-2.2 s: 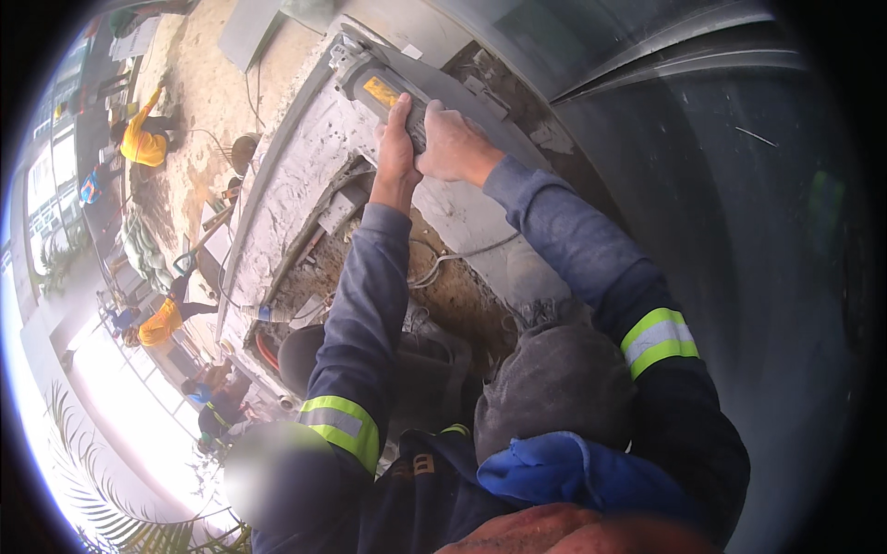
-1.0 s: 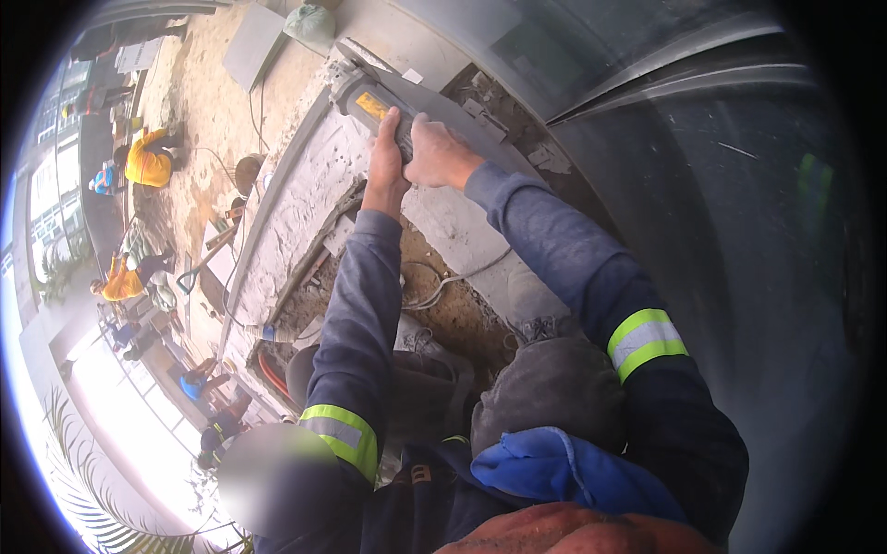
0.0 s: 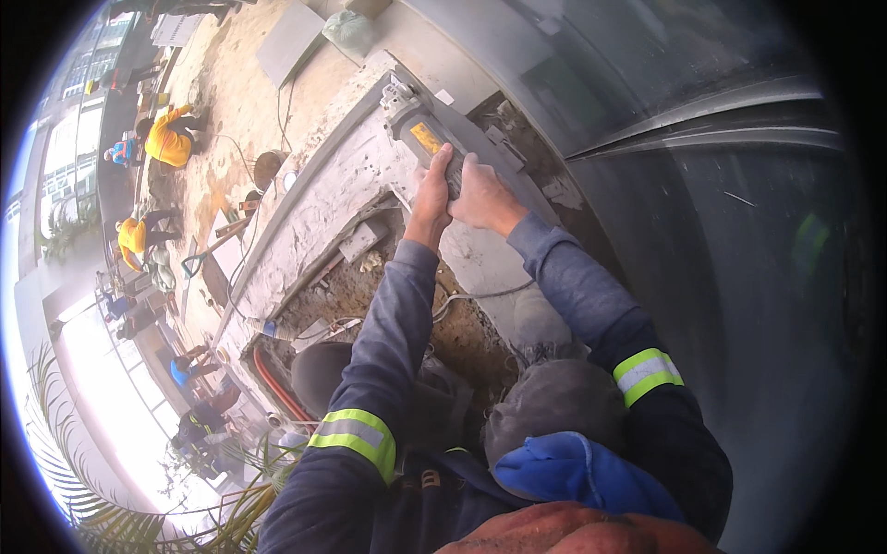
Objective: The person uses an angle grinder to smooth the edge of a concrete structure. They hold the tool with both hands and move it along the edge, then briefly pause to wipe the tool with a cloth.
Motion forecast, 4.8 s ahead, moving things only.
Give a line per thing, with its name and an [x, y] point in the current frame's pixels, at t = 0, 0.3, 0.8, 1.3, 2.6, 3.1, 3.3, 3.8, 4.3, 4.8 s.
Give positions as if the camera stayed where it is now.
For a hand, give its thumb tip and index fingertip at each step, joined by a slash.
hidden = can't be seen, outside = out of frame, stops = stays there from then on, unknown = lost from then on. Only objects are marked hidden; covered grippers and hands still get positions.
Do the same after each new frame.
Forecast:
gray angle grinder with yellow label: [424, 136] [420, 129] [414, 125] [418, 132] [419, 127] [415, 124] [412, 124] [440, 147] [433, 142] [420, 127]
left hand: [446, 147]/[454, 148] [438, 138]/[448, 141] [433, 132]/[443, 134] [440, 143]/[447, 142] [440, 139]/[447, 139] [436, 133]/[444, 132] [435, 134]/[444, 132] [461, 159]/[464, 157] [454, 152]/[459, 150] [437, 135]/[444, 135]
right hand: [456, 201]/[472, 174] [453, 193]/[465, 167] [447, 186]/[459, 160] [452, 197]/[464, 169] [449, 192]/[463, 163] [447, 186]/[460, 158] [446, 186]/[459, 156] [466, 214]/[482, 186] [460, 207]/[478, 179] [447, 189]/[463, 162]

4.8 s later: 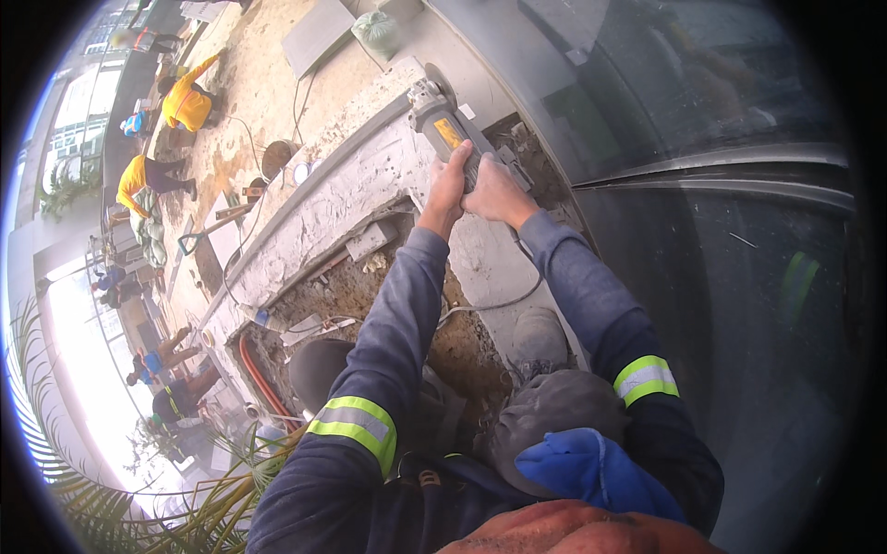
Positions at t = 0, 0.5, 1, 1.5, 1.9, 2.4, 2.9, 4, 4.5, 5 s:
gray angle grinder with yellow label: [448, 133] [444, 131] [451, 139] [445, 133] [449, 128] [447, 132] [464, 154] [448, 135] [444, 139] [456, 156]
left hand: [464, 143]/[469, 144] [462, 139]/[467, 141] [468, 149]/[472, 149] [463, 142]/[467, 143] [466, 140]/[467, 142] [466, 141]/[468, 143] [483, 168]/[483, 164] [464, 144]/[468, 144] [464, 151]/[469, 152] [475, 171]/[482, 173]
right hand: [466, 197]/[484, 174] [466, 194]/[481, 168] [471, 206]/[487, 178] [464, 196]/[482, 170] [466, 194]/[484, 166] [469, 196]/[486, 168] [480, 222]/[500, 197] [467, 200]/[485, 172] [471, 206]/[483, 179] [483, 229]/[495, 203]

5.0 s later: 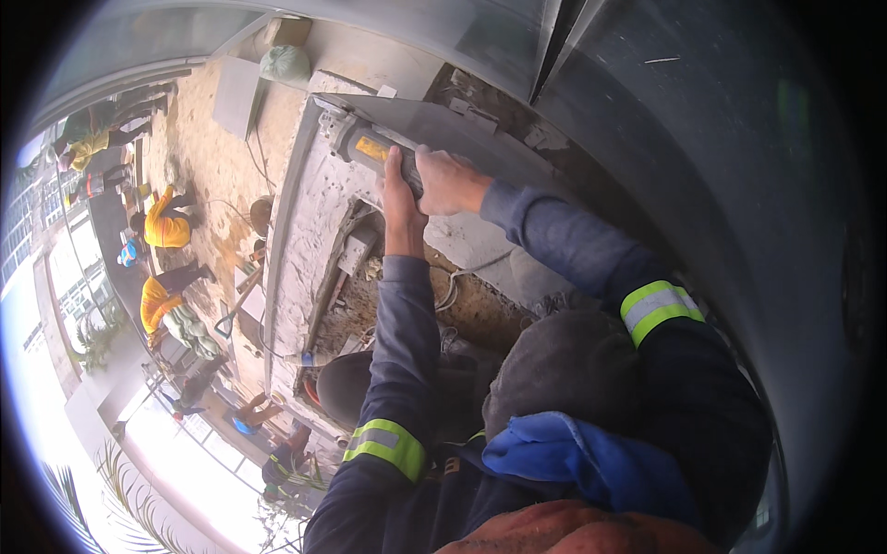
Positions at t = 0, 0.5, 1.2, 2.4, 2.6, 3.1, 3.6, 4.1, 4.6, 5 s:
gray angle grinder with yellow label: [370, 147] [380, 154] [364, 144] [372, 149] [386, 157] [377, 154] [366, 147] [358, 141] [370, 147] [384, 154]
left hand: [394, 150]/[404, 147] [399, 156]/[415, 151] [381, 147]/[399, 140] [390, 151]/[404, 145] [407, 161]/[419, 156] [398, 156]/[413, 151] [384, 149]/[403, 144] [372, 145]/[394, 137] [386, 151]/[407, 143] [398, 158]/[424, 150]
right hand: [430, 197]/[431, 167] [443, 203]/[441, 174] [421, 196]/[420, 166] [430, 195]/[428, 166] [446, 207]/[445, 177] [440, 202]/[438, 172] [426, 196]/[422, 166] [414, 190]/[410, 159] [427, 202]/[423, 170] [446, 209]/[441, 175]

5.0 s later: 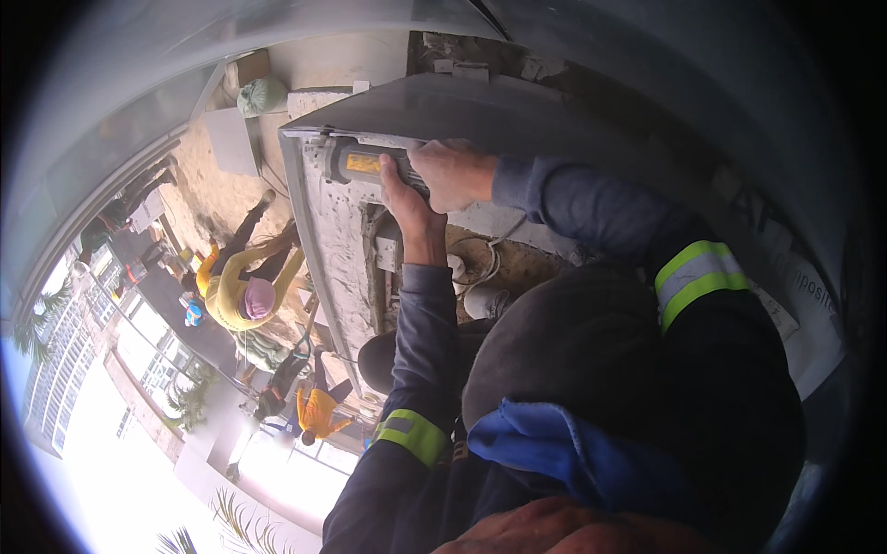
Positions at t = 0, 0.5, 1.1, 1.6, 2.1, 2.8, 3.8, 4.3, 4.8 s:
gray angle grinder with yellow label: [363, 162] [359, 161] [351, 155] [347, 156] [343, 155] [340, 155] [361, 159] [378, 163] [382, 167]
left hand: [379, 160]/[402, 141] [375, 157]/[395, 141] [364, 154]/[387, 137] [361, 152]/[384, 136] [359, 151]/[378, 135] [356, 150]/[375, 134] [378, 153]/[394, 139] [395, 161]/[411, 145] [400, 163]/[421, 147]
right hand: [443, 191]/[426, 159] [432, 189]/[419, 158] [421, 186]/[410, 157] [416, 182]/[409, 160] [414, 181]/[404, 154] [410, 179]/[401, 152] [435, 183]/[425, 158] [457, 194]/[445, 162] [459, 196]/[446, 162]

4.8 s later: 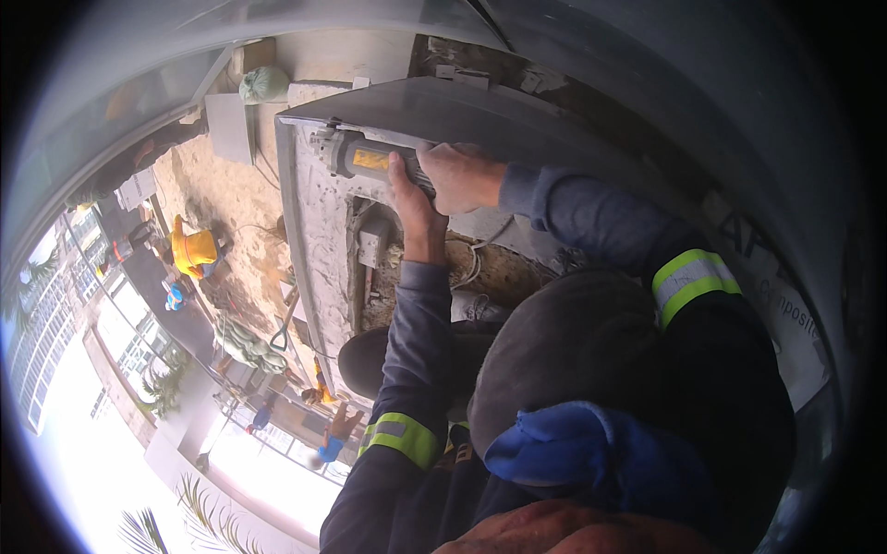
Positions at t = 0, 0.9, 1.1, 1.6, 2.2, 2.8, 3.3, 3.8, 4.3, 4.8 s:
gray angle grinder with yellow label: [371, 159] [373, 162] [380, 163] [391, 166] [381, 162] [390, 165] [392, 165] [397, 166] [394, 164] [379, 159]
left hand: [389, 157]/[411, 143] [391, 162]/[413, 145] [400, 160]/[425, 146] [409, 165]/[431, 149] [401, 160]/[425, 147] [409, 164]/[431, 149] [411, 163]/[432, 149] [418, 165]/[439, 152] [412, 164]/[434, 150] [398, 160]/[422, 145]
right hand: [445, 194]/[434, 160] [447, 193]/[435, 160] [459, 197]/[447, 167] [464, 200]/[455, 163] [458, 196]/[446, 164] [467, 198]/[456, 167] [469, 199]/[458, 166] [474, 201]/[465, 170] [469, 200]/[459, 170] [456, 194]/[445, 166]

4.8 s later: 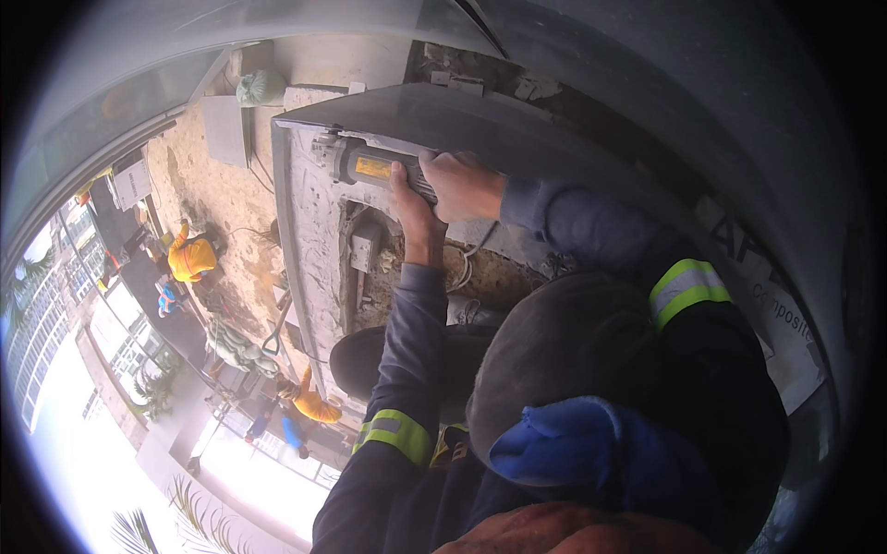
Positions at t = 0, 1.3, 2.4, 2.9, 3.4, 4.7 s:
gray angle grinder with yellow label: [373, 165] [388, 163] [371, 156] [366, 152] [354, 153] [390, 159]
left hand: [391, 166]/[415, 151] [409, 160]/[421, 153] [391, 154]/[398, 148] [389, 151]/[390, 144] [374, 149]/[381, 143] [411, 158]/[419, 153]
right hand: [448, 200]/[437, 172] [460, 196]/[452, 170] [440, 187]/[433, 159] [433, 183]/[425, 154] [420, 183]/[413, 153] [456, 195]/[448, 165]

